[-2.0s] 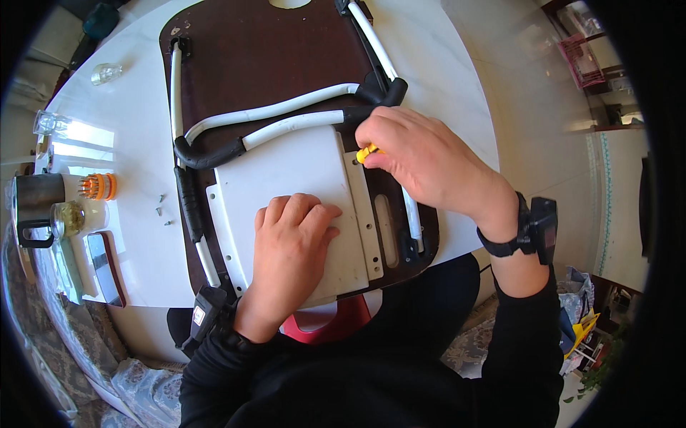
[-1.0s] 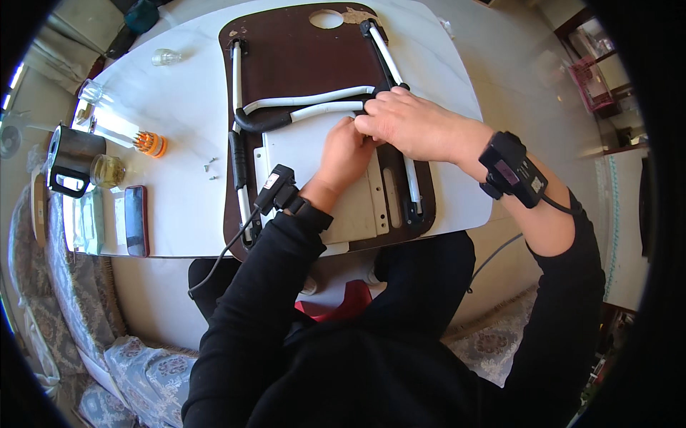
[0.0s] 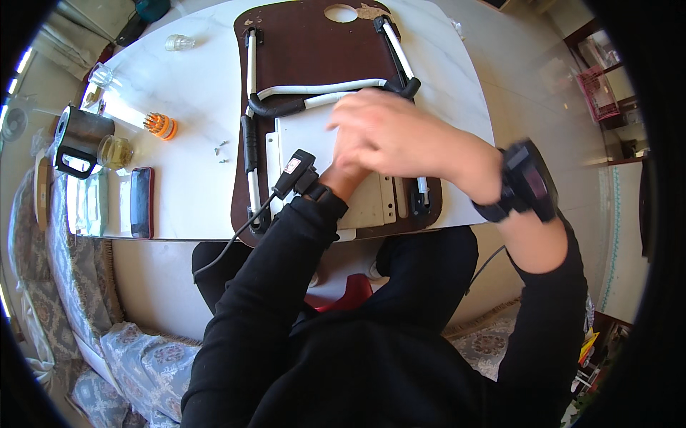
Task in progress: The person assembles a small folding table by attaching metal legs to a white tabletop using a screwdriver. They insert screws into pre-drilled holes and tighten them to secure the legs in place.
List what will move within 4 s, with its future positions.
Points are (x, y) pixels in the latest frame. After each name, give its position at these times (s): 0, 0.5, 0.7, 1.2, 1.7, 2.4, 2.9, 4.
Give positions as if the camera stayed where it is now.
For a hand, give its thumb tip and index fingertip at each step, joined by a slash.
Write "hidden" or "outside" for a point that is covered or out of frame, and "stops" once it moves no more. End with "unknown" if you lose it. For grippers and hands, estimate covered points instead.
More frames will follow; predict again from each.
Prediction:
yellow and black screwdriver: (398, 120) (403, 123) (404, 124) (402, 127) (400, 129) (390, 112) (388, 117) (385, 106)
left hand: (392, 130)/(391, 118) (394, 144)/(395, 125) (396, 141)/(396, 120) (396, 136)/(391, 124) (396, 140)/(387, 126) (386, 128)/(381, 125) (391, 127)/(388, 122) (388, 122)/(382, 116)
right hand: (351, 157)/(334, 127) (339, 202)/(305, 178) (340, 206)/(311, 183) (332, 218)/(316, 186) (319, 213)/(303, 177) (386, 124)/(410, 128) (397, 117)/(397, 113) (395, 113)/(392, 111)

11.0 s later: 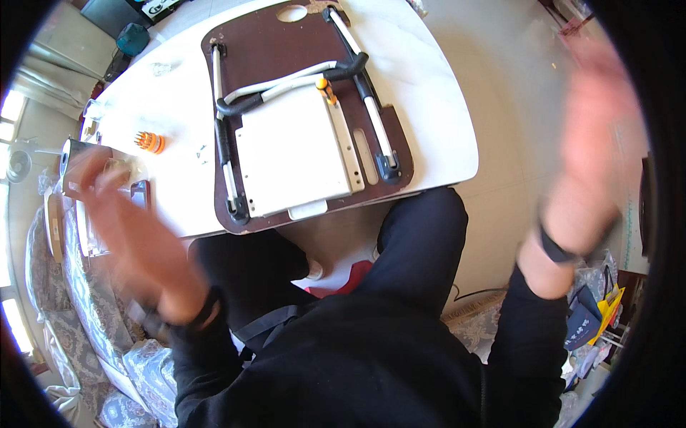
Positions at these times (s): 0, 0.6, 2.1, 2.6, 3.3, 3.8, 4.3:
yellow and black screwdriver: (326, 90) (336, 90) (395, 89) (392, 84) (395, 89) (244, 103) (226, 117)
left hand: (137, 179)/(125, 155) (329, 112)/(331, 95) (330, 112)/(332, 110) (333, 112)/(329, 106) (194, 153)/(191, 158) (207, 128)/(207, 127) (210, 132)/(208, 130)

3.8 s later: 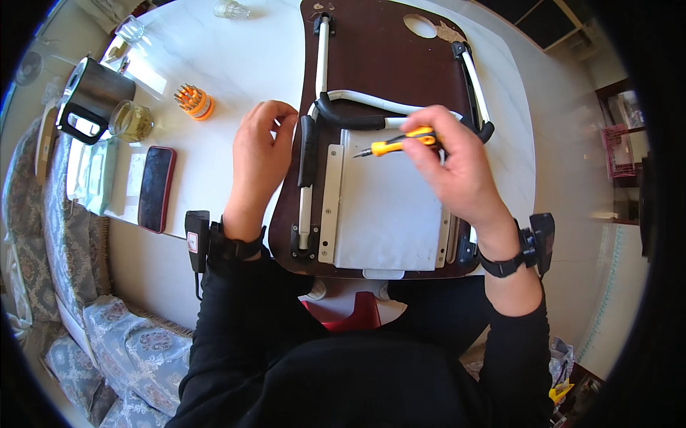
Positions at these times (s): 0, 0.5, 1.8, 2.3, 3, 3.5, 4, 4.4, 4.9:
yellow and black screwdriver: (399, 143) (347, 136) hidden hidden hidden hidden hidden hidden hidden
left hand: (290, 121)/(290, 119) (292, 128)/(289, 123) (348, 144)/(344, 133) (349, 142)/(350, 137) (340, 157)/(344, 152) (347, 149)/(351, 142) (333, 148)/(340, 144) (344, 148)/(343, 138) (343, 153)/(342, 149)
right hand: (413, 143)/(414, 133) (356, 140)/(360, 129) (336, 138)/(342, 130) (344, 137)/(341, 135) (349, 142)/(341, 151) (345, 140)/(354, 133) (350, 144)/(341, 145) (341, 137)/(340, 134) (336, 150)/(336, 144)

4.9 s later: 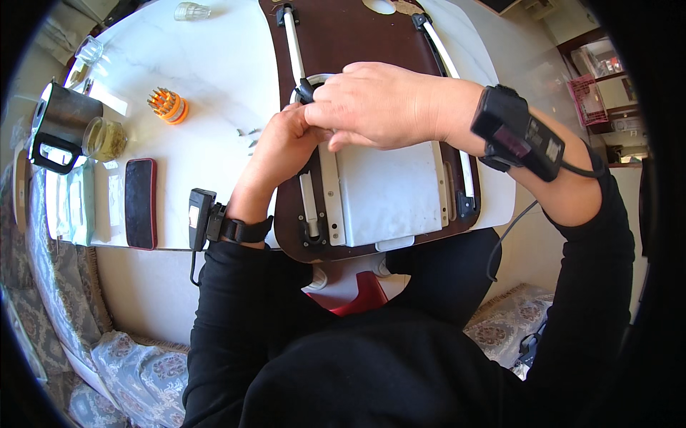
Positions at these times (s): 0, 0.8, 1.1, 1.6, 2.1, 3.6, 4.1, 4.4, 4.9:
yellow and black screwdriver: hidden hidden hidden hidden hidden hidden (380, 103) (415, 150) (376, 182)
left hand: (330, 132)/(327, 128) (337, 128)/(331, 120) (331, 129)/(329, 119) (331, 130)/(327, 117) (334, 127)/(331, 120) (333, 127)/(329, 117) (321, 143)/(325, 131) (319, 132)/(318, 132) (242, 125)/(238, 120)
right hand: (327, 127)/(325, 121) (336, 117)/(339, 110) (342, 111)/(339, 114) (337, 108)/(326, 109) (336, 116)/(328, 118) (344, 115)/(337, 115) (391, 101)/(386, 93) (433, 153)/(426, 142) (386, 186)/(384, 176)

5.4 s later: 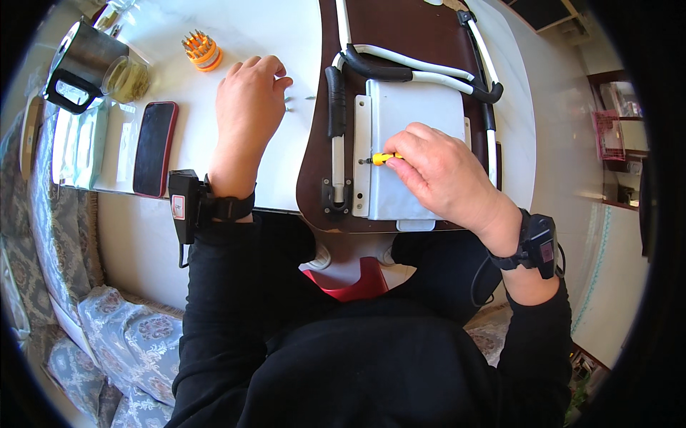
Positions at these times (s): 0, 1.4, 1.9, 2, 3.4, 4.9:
left hand: (282, 80)/(278, 76) (358, 162)/(362, 146) (366, 167)/(366, 161) (367, 168)/(367, 161) (364, 160)/(367, 152) (344, 153)/(349, 146)
right hand: (397, 165)/(395, 156) (372, 157)/(371, 157) (371, 173)/(386, 169) (374, 174)/(389, 169) (376, 170)/(381, 154) (358, 158)/(358, 151)

